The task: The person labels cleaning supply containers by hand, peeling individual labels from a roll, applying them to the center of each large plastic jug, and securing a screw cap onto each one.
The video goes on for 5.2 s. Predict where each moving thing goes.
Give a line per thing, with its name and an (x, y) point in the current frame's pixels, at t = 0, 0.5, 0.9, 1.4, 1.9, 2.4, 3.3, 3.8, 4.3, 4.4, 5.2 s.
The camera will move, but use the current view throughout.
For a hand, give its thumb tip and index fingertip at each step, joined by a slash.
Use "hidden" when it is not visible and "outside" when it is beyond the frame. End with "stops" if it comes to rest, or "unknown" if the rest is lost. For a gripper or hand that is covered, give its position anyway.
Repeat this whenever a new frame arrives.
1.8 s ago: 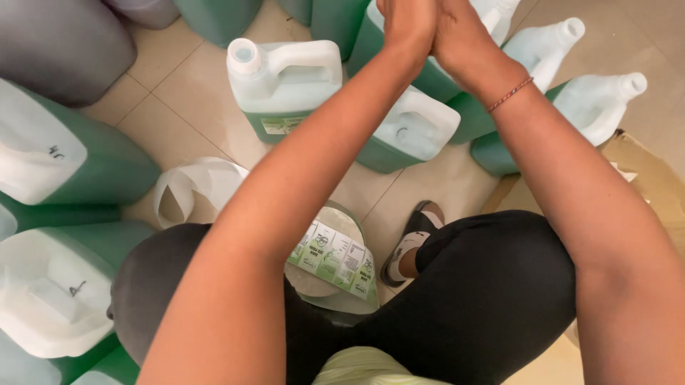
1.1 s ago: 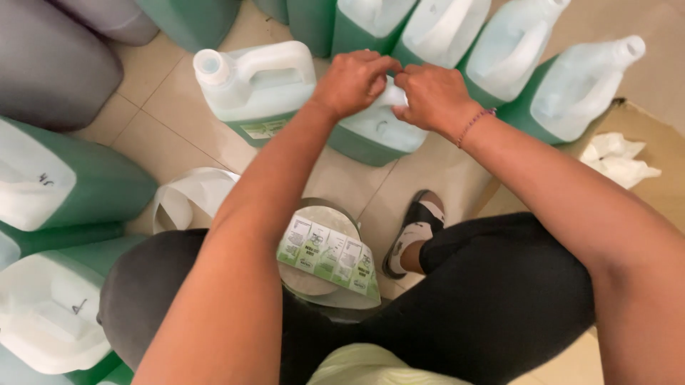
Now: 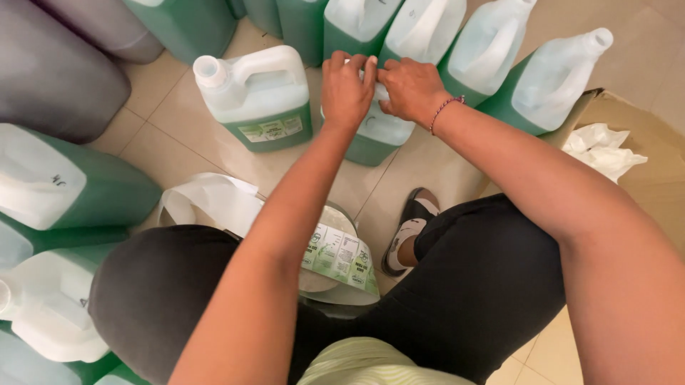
jug of green liquid with a pen mark: (377, 122) (380, 115) (380, 121) (377, 120) (378, 127) (379, 127) (358, 137) stops
white screw cap: (355, 66) (356, 76) (356, 84) (350, 85) (357, 92) (353, 89) stops
white screw cap: hidden hidden hidden hidden hidden hidden (318, 43) (266, 57) (215, 71) stops
left hand: (370, 64)/(365, 65) (365, 71)/(372, 55) (367, 78)/(363, 60) (368, 80)/(369, 73) (372, 94)/(377, 79) (371, 87)/(357, 75) (280, 58)/(279, 25) (204, 56)/(192, 25) (211, 64)/(199, 30) (210, 64)/(202, 35) (202, 67)/(207, 51)
right hand: (384, 105)/(385, 84) (390, 104)/(388, 86) (392, 110)/(387, 88) (396, 103)/(389, 85) (394, 116)/(390, 95) (393, 115)/(388, 95) (300, 75)/(314, 39) (224, 104)/(209, 59) (223, 105)/(194, 57) (229, 96)/(201, 56) (219, 91)/(211, 55)

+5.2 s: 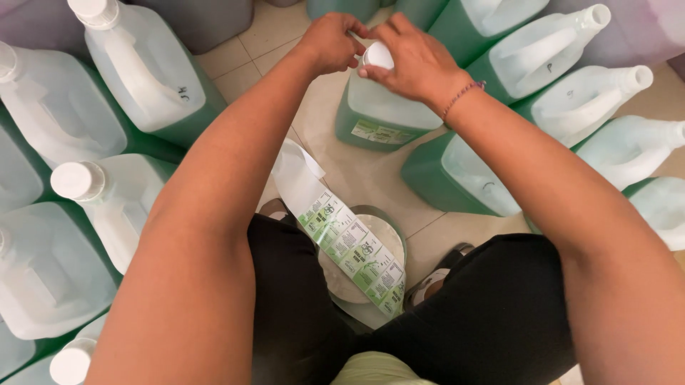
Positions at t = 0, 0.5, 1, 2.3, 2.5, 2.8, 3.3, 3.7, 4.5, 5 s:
left hand: (356, 48)/(364, 36) (364, 12)/(366, 43) (368, 2)/(369, 48) (380, 14)/(372, 52) (373, 12)/(376, 48) (355, 13)/(368, 54) (374, 9)/(382, 34) (370, 14)/(380, 43) (367, 11)/(376, 42) (373, 13)/(377, 38)
right hand: (369, 77)/(381, 42) (365, 76)/(380, 44) (364, 73)/(387, 42) (367, 69)/(384, 35) (369, 54)/(385, 33) (357, 40)/(380, 42) (365, 67)/(387, 34) (371, 68)/(381, 37) (376, 61)/(391, 39) (368, 51)/(396, 29)

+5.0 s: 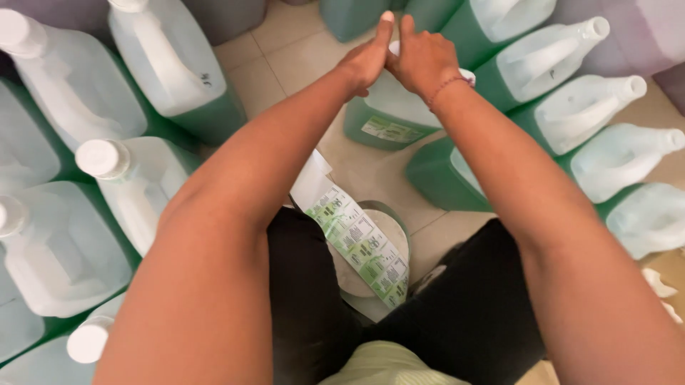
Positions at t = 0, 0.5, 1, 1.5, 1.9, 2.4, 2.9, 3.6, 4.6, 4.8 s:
labeled jug of green liquid: (396, 103) (396, 103) (396, 103) (396, 103) (396, 103) (419, 98) (424, 92) (417, 100) (274, 43) (257, 28)
left hand: (389, 16)/(388, 41) (389, 14)/(399, 55) (390, 12)/(402, 54) (377, 28)/(394, 61) (389, 20)/(394, 47) (415, 29)/(410, 33) (406, 51)/(415, 39) (408, 64)/(426, 48) unknown
right hand: (380, 53)/(408, 33) (386, 53)/(406, 30) (395, 52)/(419, 39) (378, 44)/(405, 44) (395, 71)/(413, 44) (407, 75)/(424, 41) (419, 92)/(419, 78) (423, 92)/(419, 85) (267, 30)/(275, 35) (242, 2)/(245, 8)

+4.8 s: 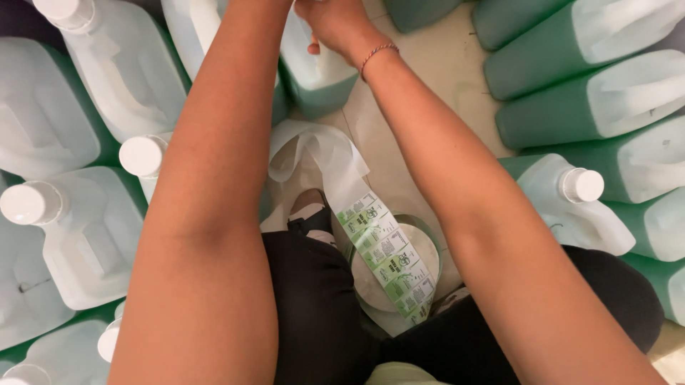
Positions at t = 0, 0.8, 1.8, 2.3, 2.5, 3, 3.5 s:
labeled jug of green liquid: (318, 56) (274, 83) stops
roll of green labels with backing strip: (391, 263) (391, 263) (391, 283) (400, 291) (398, 286) (410, 287) (411, 283)
single green and white label: hidden hidden hidden hidden hidden (455, 230) (472, 220)
right hand: (298, 4)/(301, 9) (449, 76)/(453, 74) (405, 175)/(422, 127) unknown

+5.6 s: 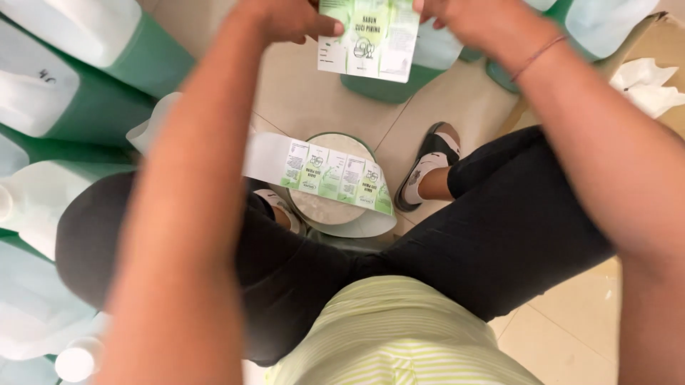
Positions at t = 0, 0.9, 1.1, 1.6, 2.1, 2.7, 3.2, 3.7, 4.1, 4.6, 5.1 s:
single green and white label: (367, 38) (381, 90) (383, 89) (384, 83) (384, 78) (385, 78) (387, 75) (392, 64) (389, 61) (389, 58) (382, 89)
left hand: (342, 29)/(331, 22) (365, 74)/(351, 88) (367, 72)/(352, 86) (369, 63)/(352, 83) (367, 57)/(351, 80) (368, 57)/(352, 73) (363, 63)/(360, 63) (372, 70)/(385, 64) (376, 73)/(393, 64) (361, 76)/(382, 66) (353, 89)/(357, 92)
right hand: (418, 1)/(414, 5) (414, 88)/(414, 83) (415, 89)/(415, 83) (418, 85)/(416, 80) (418, 80)/(416, 75) (418, 79)/(417, 72) (421, 78)/(418, 70) (423, 75)/(421, 69) (423, 76)/(424, 66) (412, 87)/(405, 82) (388, 108)/(376, 100)

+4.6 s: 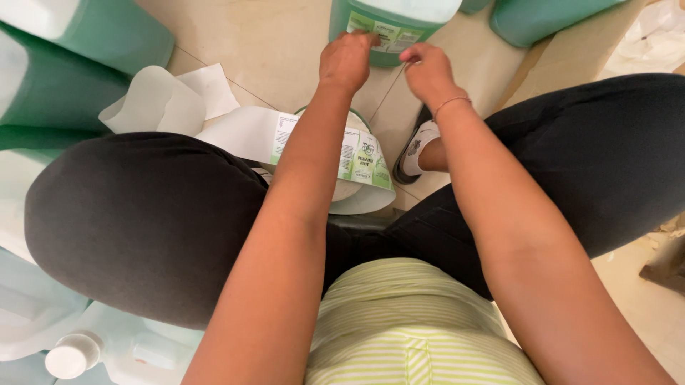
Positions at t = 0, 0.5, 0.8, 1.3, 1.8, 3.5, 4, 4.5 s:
jug of green liquid with a pen mark: (394, 17) (394, 17) (394, 17) (394, 17) outside outside outside outside
single green and white label: (385, 33) (379, 67) (376, 70) (373, 50) hidden hidden hidden hidden
left hand: (356, 54)/(377, 42) (347, 70)/(351, 72) (337, 76)/(341, 75) (325, 30)/(331, 24) outside outside/(81, 10) outside outside
right hand: (410, 64)/(403, 58) (386, 88)/(373, 80) (376, 90)/(363, 83) (387, 22)/(370, 15) outside outside outside unknown

